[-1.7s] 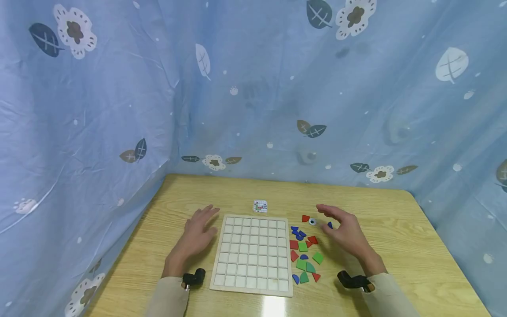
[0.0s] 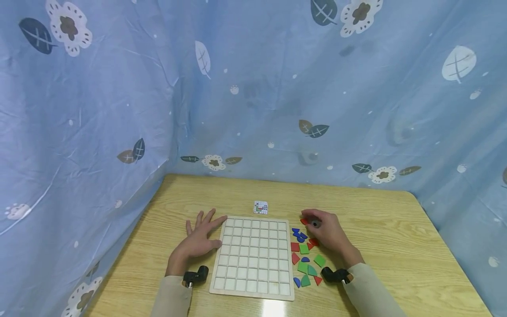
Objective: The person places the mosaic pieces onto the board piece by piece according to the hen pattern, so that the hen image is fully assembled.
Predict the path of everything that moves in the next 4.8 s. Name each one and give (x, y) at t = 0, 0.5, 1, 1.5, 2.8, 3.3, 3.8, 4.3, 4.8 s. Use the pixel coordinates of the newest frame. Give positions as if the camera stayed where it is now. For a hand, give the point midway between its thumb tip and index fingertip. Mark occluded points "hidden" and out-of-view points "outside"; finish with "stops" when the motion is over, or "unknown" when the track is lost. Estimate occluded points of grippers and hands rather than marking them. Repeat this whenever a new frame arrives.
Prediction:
red quarter-circle mosaic piece: (304, 221) (306, 225) (305, 227) (300, 224) (238, 230) stops
right hand: (306, 221) (307, 224) (306, 225) (302, 224) (238, 228) (236, 229) (235, 231) (246, 231) (300, 234)

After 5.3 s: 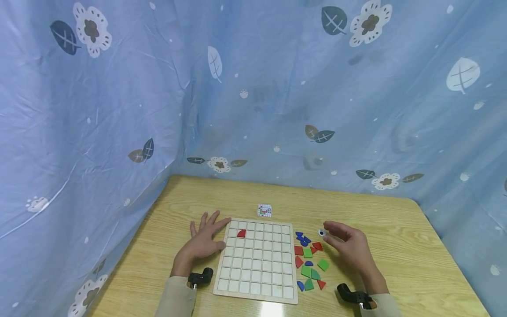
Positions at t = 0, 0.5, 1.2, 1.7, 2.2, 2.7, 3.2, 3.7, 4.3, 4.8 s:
white eye mosaic piece: (322, 232) (323, 236) (324, 239) (317, 234) (278, 236) (248, 238) (240, 241) stops
right hand: (326, 232) (325, 234) (325, 238) (319, 234) (280, 235) (248, 238) (238, 240) stops

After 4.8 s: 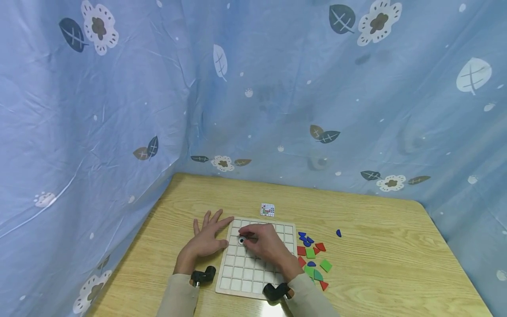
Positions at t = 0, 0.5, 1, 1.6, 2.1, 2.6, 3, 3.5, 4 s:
right hand: (241, 239) (250, 239) (296, 252) (329, 257) (319, 251) (318, 254) (319, 255) (320, 255) (316, 250)

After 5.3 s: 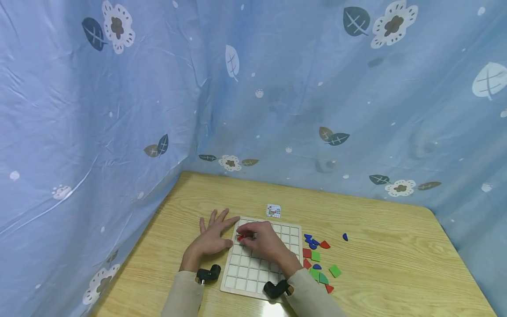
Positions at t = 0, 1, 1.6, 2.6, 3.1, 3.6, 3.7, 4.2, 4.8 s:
green square mosaic piece: (335, 271) (335, 271) (335, 271) (335, 271) (335, 271) (339, 276) (339, 275) (336, 271) (281, 256)
right hand: (238, 239) (235, 241) (236, 240) (317, 262) (332, 268) (341, 276) (341, 276) (339, 270) (284, 256)

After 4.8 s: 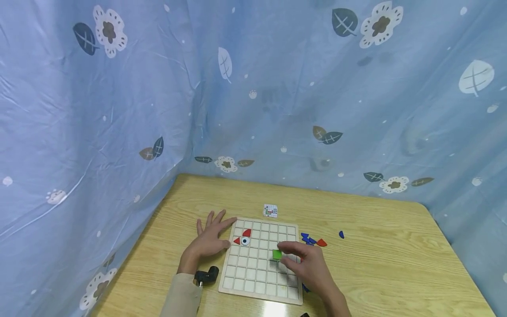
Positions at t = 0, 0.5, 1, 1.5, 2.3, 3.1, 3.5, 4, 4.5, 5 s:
green square mosaic piece: (277, 254) (253, 252) (244, 251) stops
right hand: (281, 255) (254, 252) (245, 251) (244, 250) (290, 262) (326, 256) (320, 251) stops

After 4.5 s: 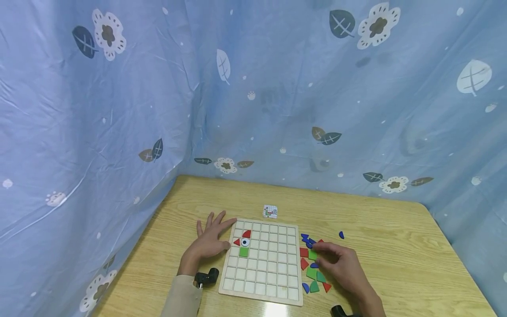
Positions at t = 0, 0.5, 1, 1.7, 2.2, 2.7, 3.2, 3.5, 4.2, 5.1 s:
green square mosaic piece: (313, 255) (314, 253) (303, 258) (263, 261) (246, 262) stops
right hand: (315, 256) (317, 254) (306, 259) (266, 261) (248, 262) (243, 264) (242, 263) (242, 263) (286, 277) (329, 288)

